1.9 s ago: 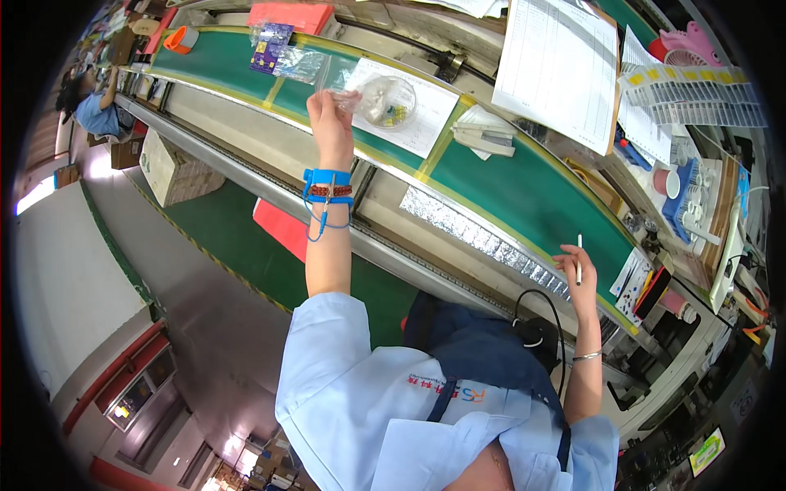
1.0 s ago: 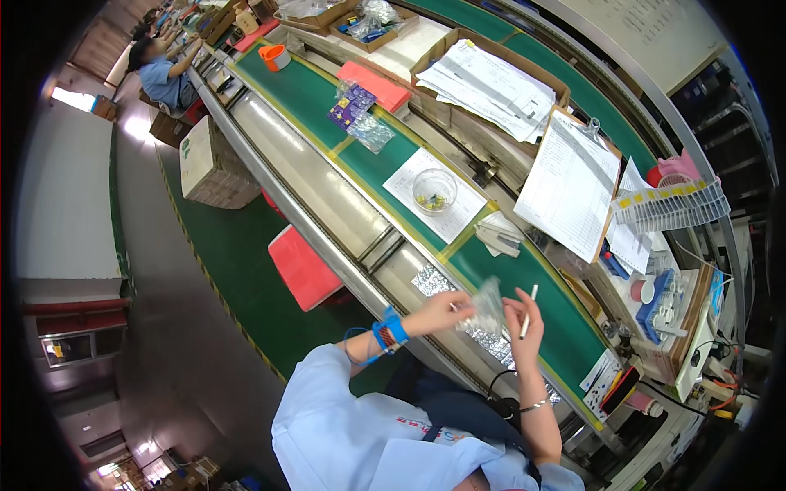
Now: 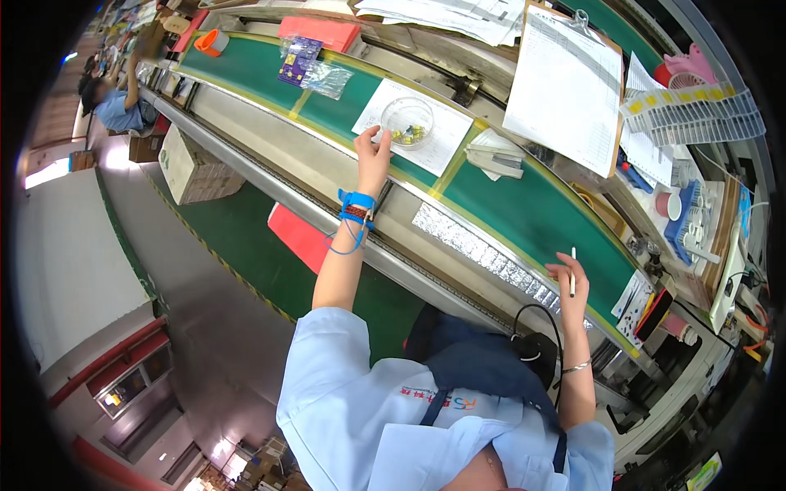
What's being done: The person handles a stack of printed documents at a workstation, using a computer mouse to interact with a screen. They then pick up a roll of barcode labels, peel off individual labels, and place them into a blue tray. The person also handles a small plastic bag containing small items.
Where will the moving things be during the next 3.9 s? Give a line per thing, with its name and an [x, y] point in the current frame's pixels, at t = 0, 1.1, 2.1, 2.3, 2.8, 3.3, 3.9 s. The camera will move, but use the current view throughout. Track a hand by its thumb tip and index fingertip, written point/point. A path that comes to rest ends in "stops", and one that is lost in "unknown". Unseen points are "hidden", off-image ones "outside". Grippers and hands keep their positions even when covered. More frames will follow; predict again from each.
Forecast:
white pen: [572, 271] [578, 297] [657, 205] [656, 155] [637, 133] [664, 154] hidden
left hand: [387, 133]/[377, 128] [470, 166]/[466, 136] [518, 248]/[517, 236] [486, 261]/[484, 249] [473, 259]/[474, 247] [472, 256]/[473, 244] [476, 247]/[477, 234]
right hand: [563, 267]/[559, 255] [567, 292]/[565, 281] [636, 186]/[654, 173] [630, 141]/[651, 130] [612, 126]/[633, 113] [631, 148]/[649, 135] [617, 134]/[631, 126]

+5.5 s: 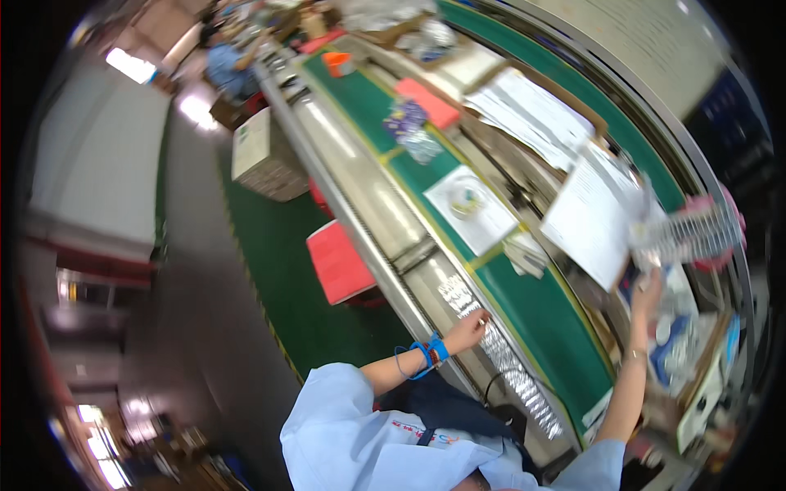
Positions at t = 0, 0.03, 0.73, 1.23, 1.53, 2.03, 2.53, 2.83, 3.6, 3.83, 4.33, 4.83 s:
white pen: hidden hidden [574, 282] [603, 337] [576, 378] [598, 353] stops
stack of printed documents: [655, 255] [648, 251] [614, 238] [618, 269] stops
barcode label strip: [694, 245] [694, 245] [694, 245] [664, 254] [651, 257] [648, 276] [709, 250] [686, 267] [691, 237] [700, 237] [696, 205] [655, 214]
barcode label strip with yellow stickers: [685, 225] [685, 225] [685, 225] [685, 225] [685, 225] [685, 225] [685, 225] [685, 225] [685, 211] [686, 215] [687, 181] [649, 189]
left hand: [483, 323]/[488, 313] [483, 324]/[488, 314] [483, 321]/[487, 314] [564, 283]/[562, 254] [558, 275]/[556, 259] [570, 326]/[571, 302] [574, 315]/[584, 296] [583, 316]/[591, 303] [685, 204]/[679, 193] [700, 185]/[696, 178] [692, 160]/[687, 154] [639, 186]/[640, 172]
right hand: [643, 275]/[654, 265] [635, 278]/[647, 267] [567, 280]/[564, 262] [588, 336]/[595, 326] [566, 382]/[576, 372] [658, 271]/[661, 253] [752, 231]/[766, 205] [665, 306]/[686, 280] [704, 233]/[709, 228] [716, 224]/[718, 208] [705, 204]/[721, 177] [647, 234]/[651, 214]

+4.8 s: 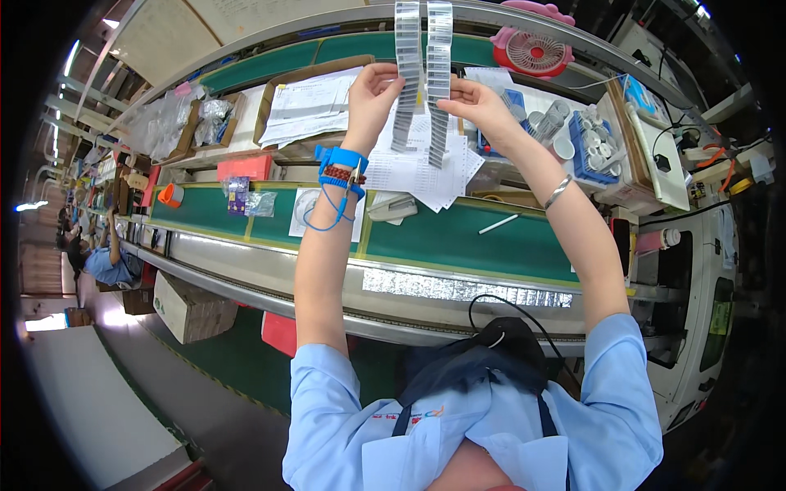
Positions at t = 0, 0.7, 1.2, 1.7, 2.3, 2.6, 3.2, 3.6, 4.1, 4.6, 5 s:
barcode label strip: [438, 83] [434, 112] [449, 132] [458, 145] [464, 155] [465, 160] [468, 158] [467, 160] [464, 158] [463, 145] [471, 151]
barcode label strip with yellow stickers: [408, 74] [404, 101] [406, 140] [410, 147] [413, 156] [414, 160] [414, 169] [414, 169] [409, 120] [418, 82] [418, 82]
left hand: [403, 79]/[397, 69] [406, 127]/[418, 118] [409, 187]/[419, 171] [412, 188]/[421, 170] [410, 191]/[422, 173] [409, 194]/[419, 172] [408, 209]/[416, 177] [406, 209]/[414, 177] [412, 190]/[404, 163] [424, 79]/[462, 76] [454, 74]/[467, 55]
right hand: [440, 104]/[439, 86] [440, 159]/[438, 141] [454, 208]/[450, 185] [464, 206]/[461, 185] [471, 204]/[466, 182] [475, 203]/[467, 177] [478, 196]/[471, 173] [477, 196]/[471, 173] [474, 208]/[466, 183] [491, 261]/[480, 234] [492, 285]/[486, 265]

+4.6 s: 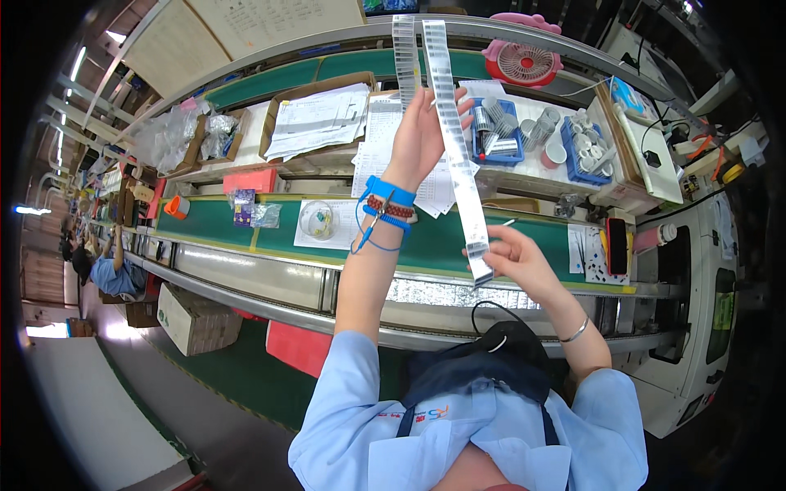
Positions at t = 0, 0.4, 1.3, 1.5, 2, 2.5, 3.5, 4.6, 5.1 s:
barcode label strip: [456, 150] [464, 155] [459, 148] [466, 123] [472, 188] [472, 212] [478, 225] [477, 245] [453, 247]
left hand: [418, 91]/[453, 86] [445, 84]/[456, 66] [458, 132]/[460, 99] [462, 178]/[464, 148] [463, 265]/[467, 242] [460, 284]/[464, 260] [464, 308]/[472, 289] [474, 261]/[470, 238] [440, 241]/[435, 220]
right hand: [487, 258]/[476, 233] [491, 283]/[484, 265] [487, 258]/[485, 234] [498, 186]/[486, 166] [488, 190]/[479, 146] [490, 210]/[485, 160] [497, 224]/[492, 174] [495, 223]/[482, 185] [477, 269]/[461, 256]

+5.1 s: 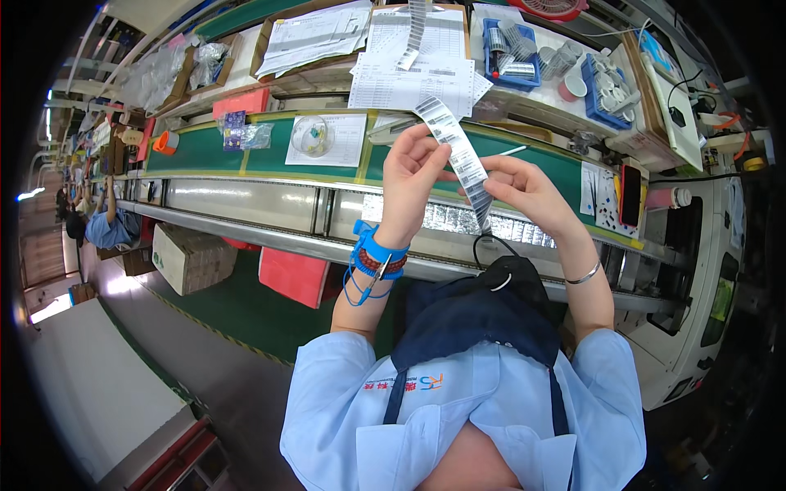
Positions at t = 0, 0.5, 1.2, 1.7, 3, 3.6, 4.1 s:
barcode label strip: [462, 157] [476, 171] [491, 164] [479, 167] [500, 224] [498, 181] [494, 185]
left hand: [447, 149]/[442, 126] [465, 167]/[460, 150] [412, 131]/[406, 120] [474, 191]/[484, 169] [434, 159]/[441, 158] [472, 223]/[472, 203] [483, 210]/[486, 201]
right hand: [488, 184]/[470, 169] [481, 186]/[472, 177] [494, 171]/[485, 161] [489, 188]/[479, 159] [503, 206]/[490, 203] [510, 174]/[502, 175] [500, 191]/[494, 192]

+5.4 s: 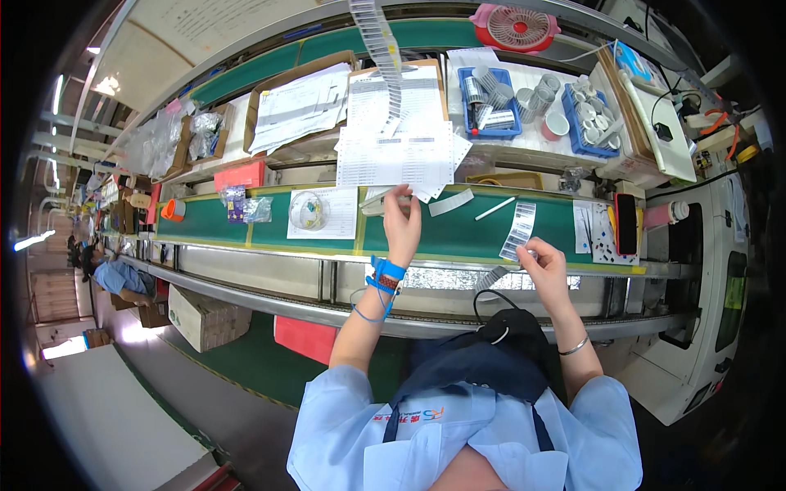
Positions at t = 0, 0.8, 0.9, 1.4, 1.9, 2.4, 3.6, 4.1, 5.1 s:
barcode label strip: [517, 239] [537, 234] [536, 233] [533, 230] [529, 225] [527, 226] [527, 226] [529, 226] [521, 243]
roll of barcode labels: [499, 118] [499, 118] [499, 118] [498, 113] [498, 108] [502, 124] [501, 102] stops
left hand: [417, 201]/[408, 188] [473, 120]/[473, 107] [473, 118]/[473, 106] [489, 126]/[489, 111] [485, 121]/[487, 108] [492, 128]/[503, 120] [488, 134]/[491, 114] [489, 130]/[491, 117] [399, 134]/[396, 119]
right hand: [518, 251]/[518, 257] [536, 246]/[535, 246] [536, 245]/[534, 246] [530, 242]/[530, 242] [529, 237]/[527, 235] [526, 239]/[526, 238] [525, 237]/[525, 237] [527, 238]/[527, 239] [521, 260]/[522, 263]

